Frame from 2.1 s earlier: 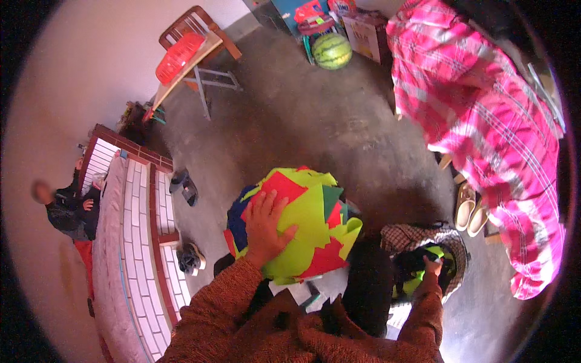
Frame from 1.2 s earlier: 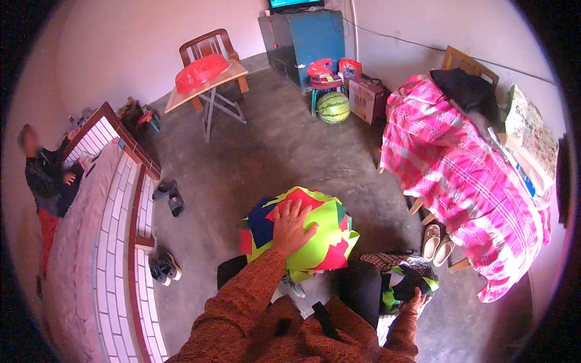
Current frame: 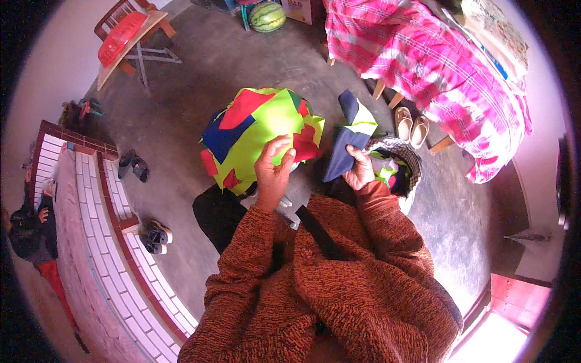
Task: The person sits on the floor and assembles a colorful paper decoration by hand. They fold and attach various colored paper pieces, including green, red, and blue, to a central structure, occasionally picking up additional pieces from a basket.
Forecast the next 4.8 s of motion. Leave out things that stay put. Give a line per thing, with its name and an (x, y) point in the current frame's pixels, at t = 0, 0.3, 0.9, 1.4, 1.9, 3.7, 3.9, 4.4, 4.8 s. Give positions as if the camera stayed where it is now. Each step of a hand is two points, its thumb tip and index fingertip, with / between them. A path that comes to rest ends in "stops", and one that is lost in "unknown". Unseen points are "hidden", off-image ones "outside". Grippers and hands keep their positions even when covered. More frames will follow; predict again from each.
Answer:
lime green fabric piece: (363, 120) (354, 124) (353, 134) (381, 140) (366, 124) (279, 127) (278, 126) (282, 125) (257, 94)
long navy fabric strip: (343, 152) (336, 159) (333, 169) (348, 179) (318, 164) (232, 134) (231, 134) (231, 131) (262, 139)
left hand: (291, 151)/(289, 141) (314, 154)/(308, 138) (324, 167)/(316, 158) (343, 195)/(333, 180) (289, 171)/(284, 163) (256, 148)/(245, 137) (263, 150)/(248, 139) (265, 136)/(256, 135) (237, 82)/(236, 78)
right hand: (348, 147)/(345, 137) (337, 156)/(338, 143) (346, 151)/(340, 143) (368, 157)/(367, 147) (349, 141)/(353, 124) (315, 124)/(322, 108) (322, 125)/(329, 108) (337, 144)/(336, 133) (337, 145)/(335, 137)

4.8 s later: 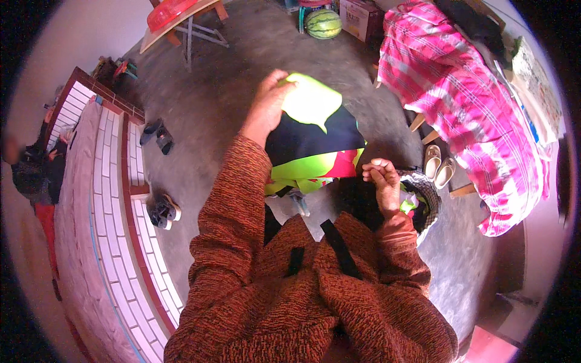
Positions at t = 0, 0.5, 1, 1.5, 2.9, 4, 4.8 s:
lime green fabric piece: (310, 100) (295, 117) stops
left hand: (297, 84)/(295, 79) (266, 117)/(261, 101) (288, 119)/(282, 101) (303, 130)/(298, 108) (308, 140)/(297, 118) (313, 135)/(301, 112) (319, 133)/(305, 112)
right hand: (373, 170)/(374, 162) (375, 169)/(375, 162) (431, 214)/(432, 210) (403, 215)/(407, 215) (404, 212)/(406, 211) (415, 209)/(419, 205) (435, 213)/(436, 210)

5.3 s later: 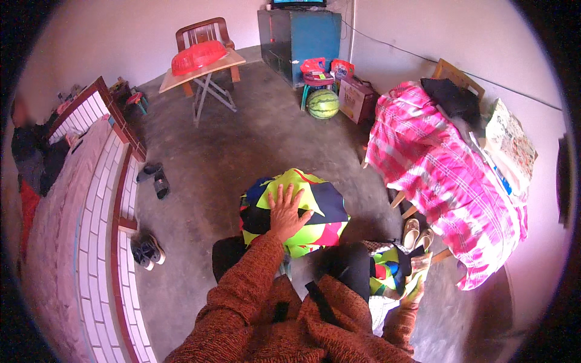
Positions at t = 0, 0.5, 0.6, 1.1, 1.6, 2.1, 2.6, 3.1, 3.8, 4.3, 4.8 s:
wide navy fabric piece: hidden (392, 232) (389, 227) (353, 246) (344, 250) (338, 253) stops
bunch of lime, blue and peach fabric scraps: (398, 274) (381, 255) (374, 257) (356, 274) (355, 278) (352, 277) (351, 277) (351, 278) (350, 277) (348, 280) (345, 284)
left hand: (311, 211)/(302, 188) (322, 222)/(316, 203) (331, 232)/(331, 219) (327, 234)/(336, 229) (333, 245)/(337, 242) (330, 244)/(325, 235) (331, 249)/(327, 244) (328, 251)/(329, 249) (327, 247)/(326, 243) (324, 241)/(320, 237) (327, 243)/(324, 238)
right hand: (424, 278)/(420, 269) (392, 270)/(407, 247) (371, 276)/(403, 248) (376, 251)/(374, 218) (368, 248)/(362, 222) (366, 251)/(359, 229) (365, 258)/(358, 238) (365, 263)/(360, 245) (361, 260)/(359, 240) (362, 263)/(356, 251) (360, 254)/(351, 244)

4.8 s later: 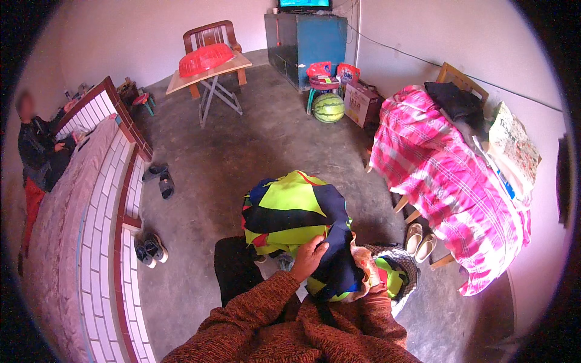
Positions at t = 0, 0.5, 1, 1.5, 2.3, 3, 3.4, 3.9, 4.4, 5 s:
wide navy fabric piece: (337, 258) (338, 258) (333, 257) (340, 228) (333, 239) (328, 241) (322, 230) (319, 233) stops
bunch of lime, blue and peach fabric scraps: (345, 286) (345, 285) (345, 288) (338, 266) (336, 270) (334, 271) (326, 269) (330, 264) (313, 276) (317, 276)
left hand: (328, 244)/(325, 240) (334, 249)/(332, 243) (324, 243)/(321, 236) (315, 250)/(334, 253) (319, 257)/(327, 246) (318, 245)/(331, 244) (304, 237)/(318, 238) (301, 236)/(314, 235) (311, 242)/(324, 242) (320, 254)/(327, 248)
right hand: (360, 257)/(352, 246) (357, 252)/(354, 241) (358, 252)/(352, 243) (358, 238)/(351, 230) (361, 225)/(348, 222) (362, 217)/(357, 209) (352, 245)/(349, 235) (375, 235)/(362, 219) (322, 270)/(333, 232) (329, 270)/(334, 237)

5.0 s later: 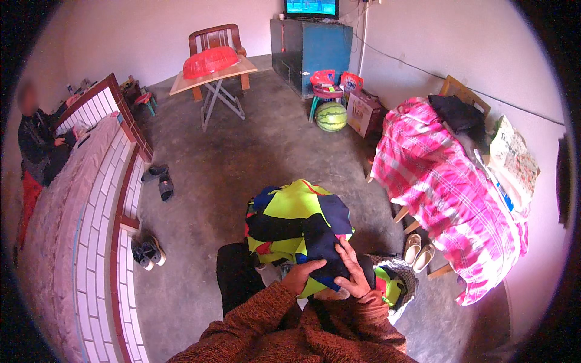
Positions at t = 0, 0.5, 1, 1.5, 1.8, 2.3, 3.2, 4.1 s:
wide navy fabric piece: (323, 247) (323, 246) (322, 246) (326, 246) (327, 246) (329, 245) (342, 234) (312, 212)
bunch of lime, blue and peach fabric scraps: (320, 285) (322, 285) (322, 286) (325, 284) (326, 284) (322, 281) (270, 242) (240, 248)
left hand: (323, 263)/(329, 257) (325, 271)/(330, 265) (327, 262)/(330, 255) (332, 274)/(333, 261) (324, 280)/(330, 270) (323, 277)/(328, 269) (265, 249)/(268, 237) (230, 254)/(235, 242)
right hand: (332, 280)/(338, 247) (333, 272)/(339, 245) (327, 274)/(338, 246) (341, 262)/(341, 249) (342, 262)/(342, 249) (333, 275)/(339, 250) (373, 230)/(354, 226) (334, 201)/(333, 193)

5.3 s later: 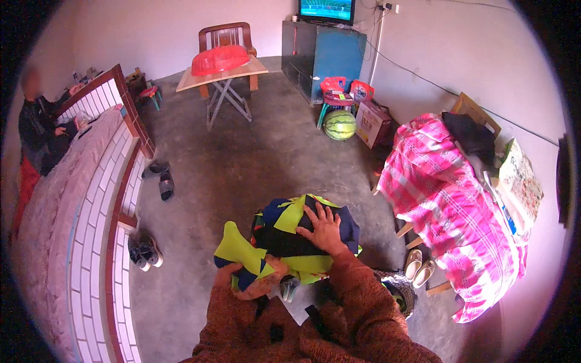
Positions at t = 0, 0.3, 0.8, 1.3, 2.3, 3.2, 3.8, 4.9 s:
bunch of lime, blue and peach fabric scraps: (247, 260) (246, 260) (291, 271) (308, 277) (313, 276) stops
left hand: (241, 265)/(244, 251) (241, 265)/(244, 249) (284, 276)/(287, 257) (306, 283)/(305, 262) (306, 272)/(281, 242) (296, 267)/(298, 258) (292, 266)/(294, 261) (290, 264)/(288, 259)
right hand: (299, 230)/(308, 206) (305, 239)/(319, 210) (321, 278)/(303, 272) (322, 283)/(298, 283) (319, 286)/(307, 281) (325, 281)/(315, 271) (323, 282)/(311, 274) (322, 284)/(311, 276)

